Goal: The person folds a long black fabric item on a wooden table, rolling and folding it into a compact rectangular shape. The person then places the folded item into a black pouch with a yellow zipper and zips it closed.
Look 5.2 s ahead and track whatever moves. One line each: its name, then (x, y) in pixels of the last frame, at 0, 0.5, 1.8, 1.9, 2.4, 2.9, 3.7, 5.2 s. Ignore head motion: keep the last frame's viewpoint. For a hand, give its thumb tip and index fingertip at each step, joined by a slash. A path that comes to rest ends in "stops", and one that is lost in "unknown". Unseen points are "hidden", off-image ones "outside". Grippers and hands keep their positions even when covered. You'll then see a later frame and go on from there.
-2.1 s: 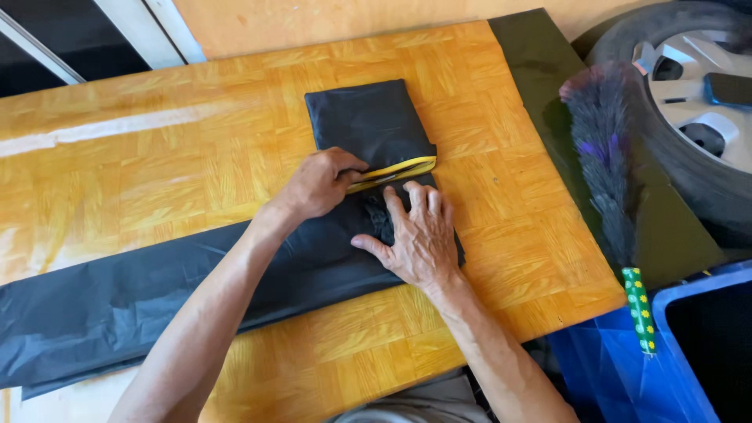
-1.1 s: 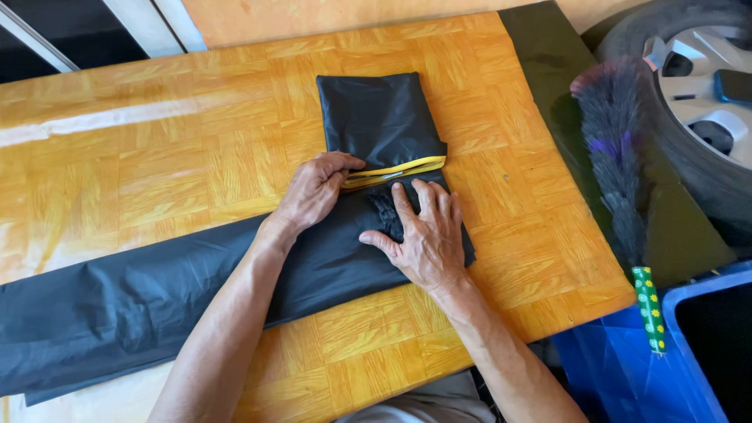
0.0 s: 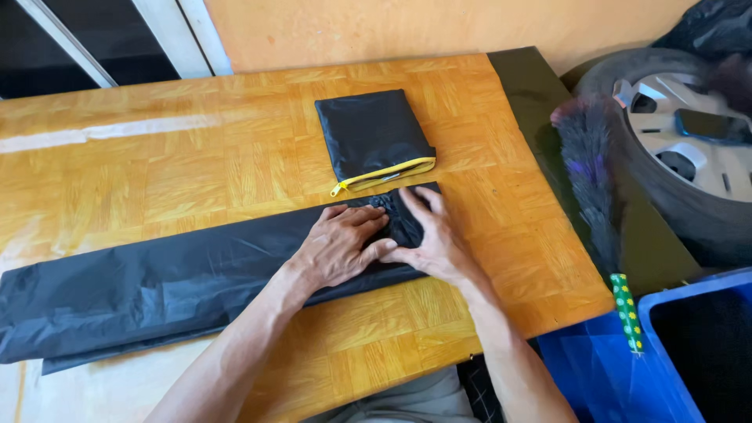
long black fabric item: (223, 273) (218, 276) (173, 292) (168, 291) (163, 291) (167, 291) (170, 291) (289, 265)
left hand: (392, 244)/(387, 221) (387, 250)/(384, 223) (295, 246)/(303, 234) (275, 224)/(286, 219) (290, 230)/(294, 193) (281, 229)/(294, 209) (284, 242)/(285, 215) (373, 272)/(366, 229)
right hand: (383, 255)/(400, 191) (421, 223)/(435, 211) (312, 258)/(314, 244) (296, 261)/(301, 244) (345, 297)/(354, 235) (308, 254)/(330, 207) (287, 274)/(295, 220) (385, 263)/(374, 217)

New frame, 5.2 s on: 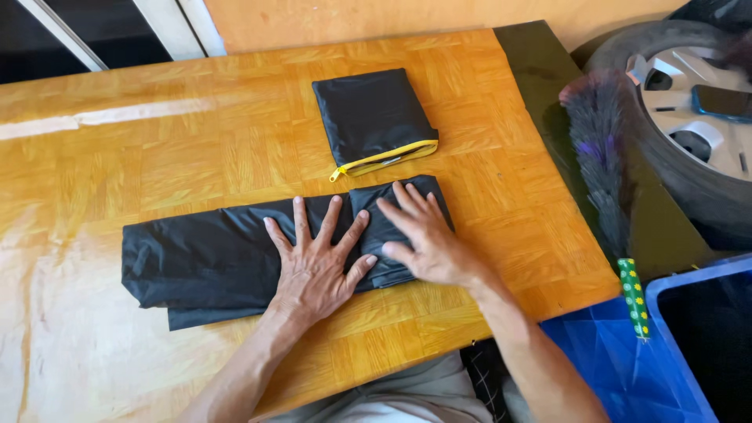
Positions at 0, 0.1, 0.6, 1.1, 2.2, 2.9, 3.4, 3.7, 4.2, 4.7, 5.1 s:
long black fabric item: (288, 253) (289, 253) (292, 251) (296, 250) (295, 248) (291, 249) (283, 249) (285, 250) (288, 250) (298, 246) (299, 242)
black pouch with yellow zipper: (374, 120) (374, 120) (372, 122) (366, 131) (381, 134) stops
left hand: (373, 259)/(366, 215) (373, 260)/(366, 216) (373, 258)/(367, 215) (374, 259)/(368, 214) (372, 257)/(366, 214) (378, 265)/(360, 211) (377, 265)/(359, 211) (372, 268)/(360, 211) (369, 272)/(358, 214) (380, 267)/(366, 208) (386, 259)/(372, 195)
right hand: (386, 249)/(374, 202) (414, 199)/(407, 169) (425, 142)/(412, 119) (428, 150)/(420, 143) (435, 174)/(429, 181) (427, 185)/(431, 188) (390, 206)/(412, 170) (363, 236)/(378, 191) (361, 242)/(373, 195) (371, 236)/(375, 191) (373, 235)/(378, 190)

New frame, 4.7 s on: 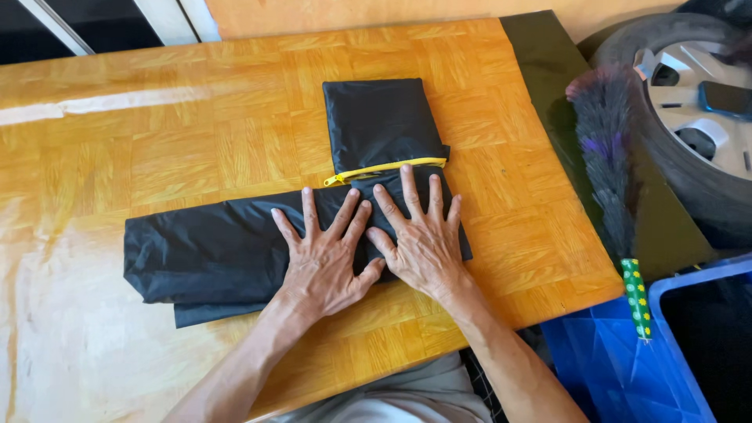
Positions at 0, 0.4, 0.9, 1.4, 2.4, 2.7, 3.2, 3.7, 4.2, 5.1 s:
long black fabric item: (296, 244) (297, 240) (294, 243) (281, 253) (283, 254) (287, 255) (286, 257) (283, 257) stops
left hand: (381, 267)/(367, 205) (387, 258)/(373, 192) (386, 256)/(370, 193) (374, 268)/(352, 203) (371, 282)/(346, 229) (295, 249)/(250, 213) (301, 276)/(288, 203) (362, 268)/(360, 227) stops
right hand: (372, 234)/(376, 188) (374, 233)/(379, 187) (373, 235)/(409, 174) (359, 247)/(387, 185) (353, 249)/(365, 189) (351, 249)/(363, 190) (349, 249)/(364, 188) (357, 251)/(396, 176) (430, 165)/(436, 183) (417, 178)/(433, 174)

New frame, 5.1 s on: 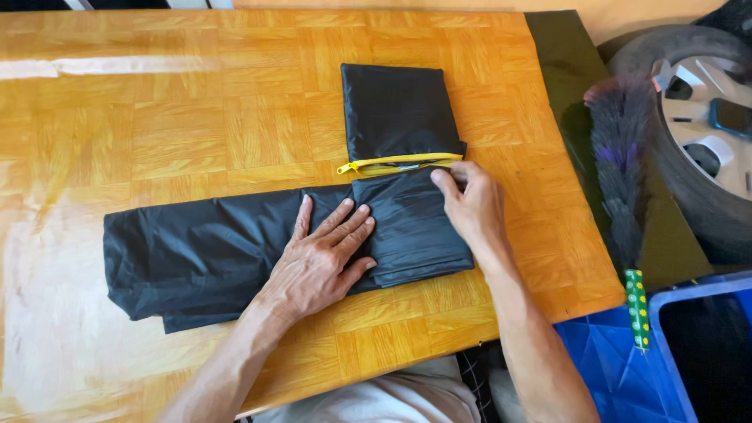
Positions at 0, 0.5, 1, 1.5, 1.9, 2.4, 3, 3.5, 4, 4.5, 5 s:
long black fabric item: (288, 247) (295, 246) (297, 249) (306, 248) (304, 250) (301, 251) (302, 247) (333, 246) (347, 247) stops
left hand: (372, 263)/(374, 221) (371, 268)/(362, 235) (333, 251)/(280, 194) (304, 261)/(247, 214) (227, 268)/(91, 275) (205, 279)/(142, 275) (225, 252)/(188, 258) (223, 270)/(209, 249) (248, 302)/(265, 236) (258, 302)/(287, 238) (311, 255)/(297, 217)
right hand: (434, 174)/(449, 171) (369, 222)/(372, 181) (360, 229)/(370, 183) (360, 232)/(371, 183) (356, 235)/(374, 184) (357, 235)/(373, 183) (355, 235)/(373, 183) (353, 239)/(370, 186) stops

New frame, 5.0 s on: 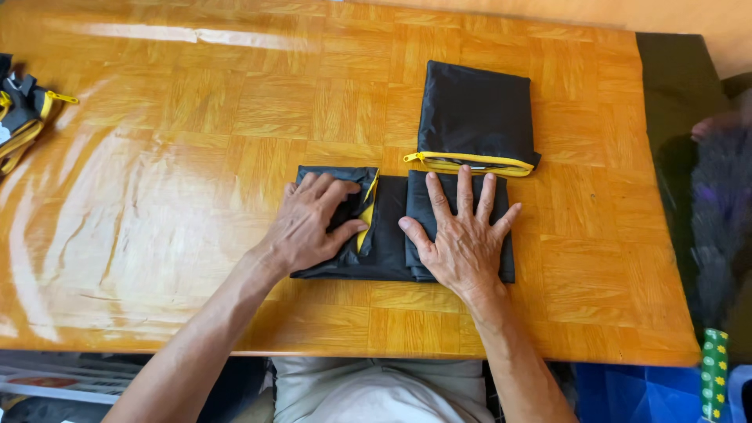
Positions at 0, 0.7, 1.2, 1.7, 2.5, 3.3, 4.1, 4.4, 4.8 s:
long black fabric item: (402, 226) (403, 226) (405, 227) (424, 231) (429, 230) (393, 221) (373, 221) (364, 225) (358, 228)
left hand: (365, 227)/(360, 190) (390, 236)/(394, 189) (393, 244)/(404, 194) (412, 253)/(437, 210) (413, 254)/(433, 212) (396, 251)/(407, 220) (390, 262)/(378, 248) (371, 283)/(361, 236) (355, 298)/(322, 234)
right hand: (404, 223)/(429, 176) (405, 223)/(428, 176) (405, 223)/(428, 175) (424, 230)/(447, 184) (608, 241)/(530, 216) (429, 177)/(435, 141) (374, 178)/(381, 170) (368, 184)/(382, 178) (359, 187)/(370, 175)

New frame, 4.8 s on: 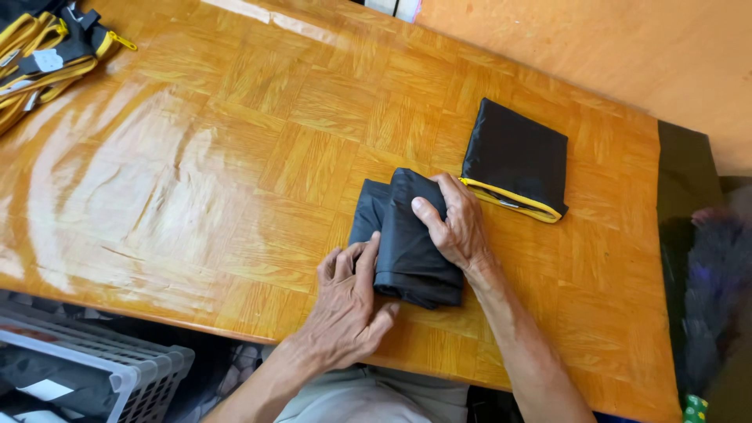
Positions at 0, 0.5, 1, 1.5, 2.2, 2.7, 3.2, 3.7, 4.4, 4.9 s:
long black fabric item: (408, 239) (406, 239) (408, 244) (401, 241) (404, 253) (412, 258) (416, 259) (426, 278) (430, 273) (425, 258)
left hand: (394, 306)/(374, 236) (414, 300)/(357, 219) (357, 243)/(365, 180) (361, 210)/(343, 164) (363, 237)/(367, 219) (389, 224)/(399, 239) (391, 257)/(390, 234) (419, 287)/(402, 240) (412, 307)/(384, 261) (408, 280)/(387, 256)
right hand: (417, 200)/(425, 191) (403, 206)/(423, 190) (413, 182)/(412, 197) (384, 191)/(393, 193) (398, 203)/(402, 190) (396, 225)/(396, 206) (409, 188)/(403, 163) (369, 243)/(396, 201) (479, 298)/(496, 220) (383, 300)/(431, 262)

